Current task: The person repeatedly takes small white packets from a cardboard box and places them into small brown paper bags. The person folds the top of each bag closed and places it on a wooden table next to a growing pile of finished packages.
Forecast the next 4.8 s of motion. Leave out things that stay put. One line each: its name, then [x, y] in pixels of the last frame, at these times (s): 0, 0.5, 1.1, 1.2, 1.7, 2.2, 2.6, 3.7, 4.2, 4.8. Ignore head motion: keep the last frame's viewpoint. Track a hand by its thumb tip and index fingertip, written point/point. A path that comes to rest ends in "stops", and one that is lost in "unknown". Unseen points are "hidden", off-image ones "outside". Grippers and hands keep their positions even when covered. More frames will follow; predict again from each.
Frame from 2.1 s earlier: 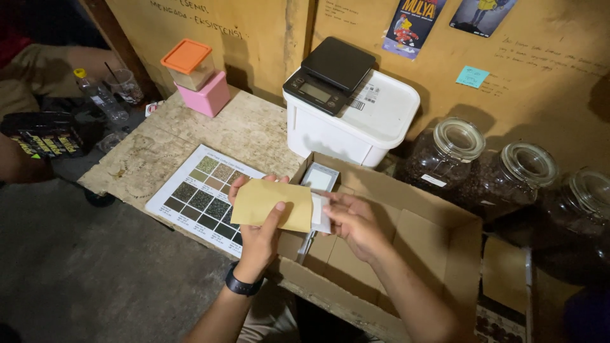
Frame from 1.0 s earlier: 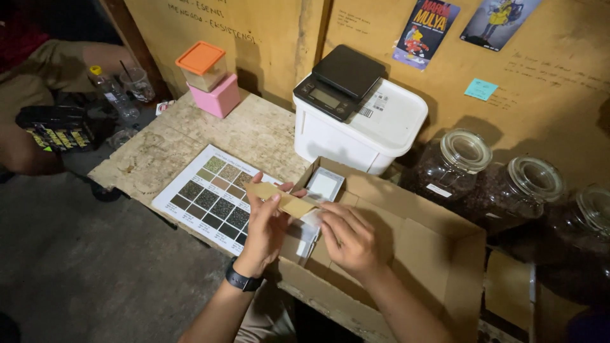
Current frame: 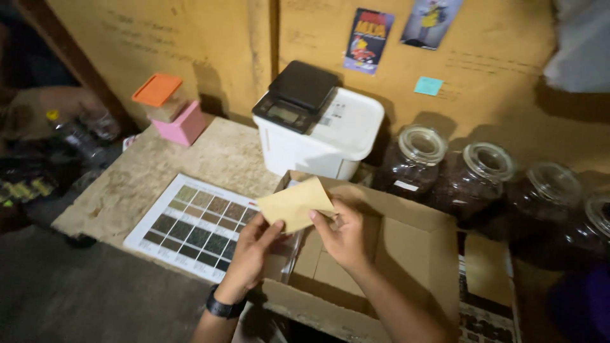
small brown paper bag: [295, 204] [302, 211] [295, 233] [291, 233] [296, 241] [293, 227] [302, 212] outside outside outside
left hand: [282, 223]/[286, 209] [297, 239]/[293, 220] [296, 240]/[291, 223] [287, 232]/[288, 223] [287, 228]/[288, 221] [289, 230]/[291, 230] [290, 223]/[297, 240] unknown
right hand: [312, 212]/[313, 197] [315, 206]/[325, 185] [298, 215]/[302, 230] [293, 224]/[296, 230] [300, 212]/[313, 232] [304, 207]/[302, 214] [302, 217]/[308, 217] outside outside outside

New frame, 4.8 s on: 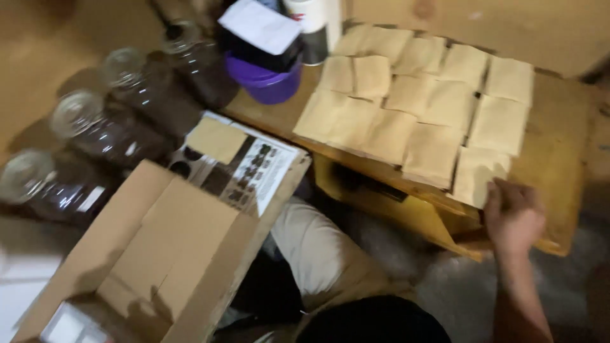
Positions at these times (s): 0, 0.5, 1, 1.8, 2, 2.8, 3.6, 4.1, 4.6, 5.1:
small brown paper bag: [216, 139] [216, 139] [216, 139] [229, 138] [226, 134] [225, 135] [97, 313] [113, 316] [81, 331] outside
left hand: [154, 287]/[141, 301] [113, 337]/outside [110, 342]/outside [116, 337]/outside [117, 340]/outside [125, 342]/outside outside outside outside outside
right hand: [495, 185]/[499, 180] [349, 179]/[355, 174] [234, 156]/[223, 149] [248, 125]/[247, 126] [246, 122]/[248, 124] [250, 128]/[249, 126] [99, 299]/[88, 299] [120, 298]/[116, 301] [101, 334]/[97, 328] outside/[108, 337]

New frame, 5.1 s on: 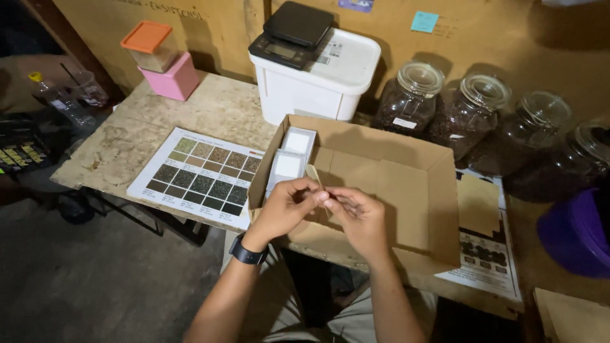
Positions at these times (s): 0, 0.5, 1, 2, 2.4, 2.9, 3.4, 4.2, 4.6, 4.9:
small brown paper bag: [316, 185] [322, 194] [311, 181] [265, 208] [263, 209] [250, 208] [233, 206] [225, 202] [227, 201] [223, 190]
small white packet: hidden hidden hidden hidden hidden hidden hidden [285, 203] [288, 204] [314, 187]
left hand: [326, 194]/[325, 197] [331, 197]/[327, 203] [329, 200]/[326, 206] [255, 193]/[260, 164] [262, 201]/[256, 167] [242, 200]/[239, 163] [219, 188]/[224, 170] [205, 186]/[212, 171] [207, 184]/[216, 169] [197, 175]/[206, 163]
right hand: [326, 202]/[330, 189] [331, 203]/[331, 195] [343, 207]/[333, 212] [289, 245]/[285, 244] [283, 238]/[284, 238] [273, 242]/[270, 238] [255, 252]/[256, 247] [294, 210]/[297, 209] [299, 208]/[300, 211] [325, 180]/[327, 178]

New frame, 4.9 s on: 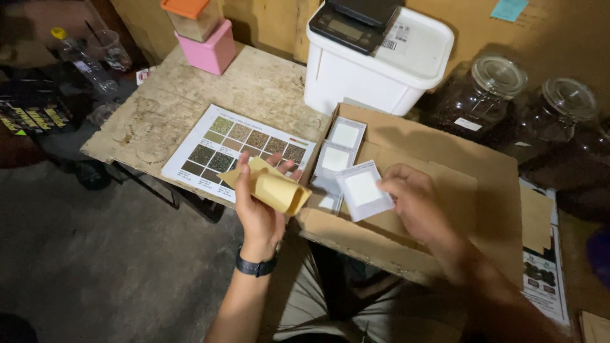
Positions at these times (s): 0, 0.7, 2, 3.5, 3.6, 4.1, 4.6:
small brown paper bag: [267, 185] [296, 182] [310, 202] [328, 211] [329, 213] [337, 217] [341, 222]
small white packet: [364, 190] [356, 222] [353, 227] hidden hidden hidden hidden
left hand: [244, 168]/[248, 152] [288, 178]/[264, 140] [307, 205]/[287, 159] [323, 192]/[324, 175] [323, 194]/[324, 176] [335, 202]/[341, 176] [339, 208]/[339, 181]
right hand: [378, 183]/[379, 181] [357, 210]/[355, 192] [354, 217]/[357, 190] [352, 257]/[349, 228] [357, 259]/[356, 241] [383, 262]/[369, 245] [374, 248]/[371, 242]

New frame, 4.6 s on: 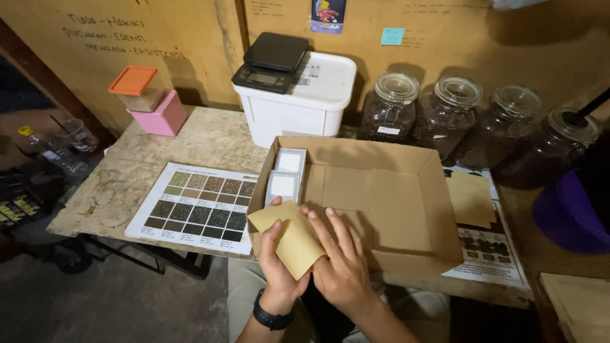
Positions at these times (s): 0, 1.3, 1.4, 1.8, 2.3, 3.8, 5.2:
small brown paper bag: [289, 237] [411, 311] [431, 334] outside outside outside hidden
left hand: [278, 223]/[279, 201] [418, 298]/[421, 293] [445, 324]/[446, 327] [475, 320]/[456, 341] [383, 263]/[375, 274] [389, 276]/[387, 284] [359, 209]/[352, 204]
right hand: [312, 251]/[313, 247] [438, 315]/[428, 303] [468, 328]/[457, 342] outside outside outside [498, 225]/[493, 212]

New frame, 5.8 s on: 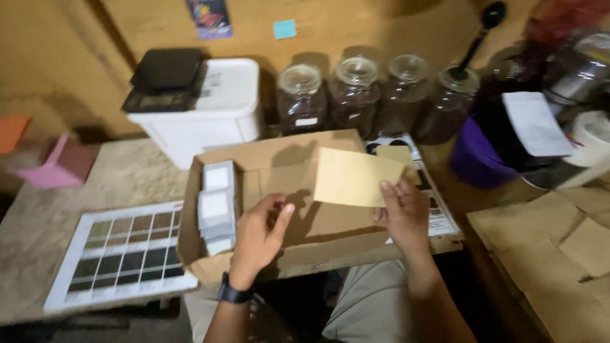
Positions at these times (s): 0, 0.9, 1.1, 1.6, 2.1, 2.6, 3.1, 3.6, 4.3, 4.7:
small brown paper bag: [359, 178] [293, 193] [293, 189] [266, 201] [271, 207] [274, 211] [244, 203] [253, 199] [239, 215] [236, 215]
left hand: [290, 207]/[286, 199] [269, 201]/[267, 211] [266, 201]/[268, 205] [274, 206]/[273, 205] [276, 209]/[276, 210] [276, 212]/[274, 217] [265, 214]/[266, 217] [224, 203]/[232, 184] [224, 211]/[221, 178] [225, 214]/[219, 179]
right hand: [382, 180]/[378, 188] [307, 185]/[306, 194] [311, 185]/[315, 185] [274, 219]/[275, 201] [277, 217]/[275, 208] [285, 213]/[279, 209] [279, 222]/[272, 214] [279, 224]/[275, 225] [263, 245]/[258, 233] [253, 251]/[251, 239]

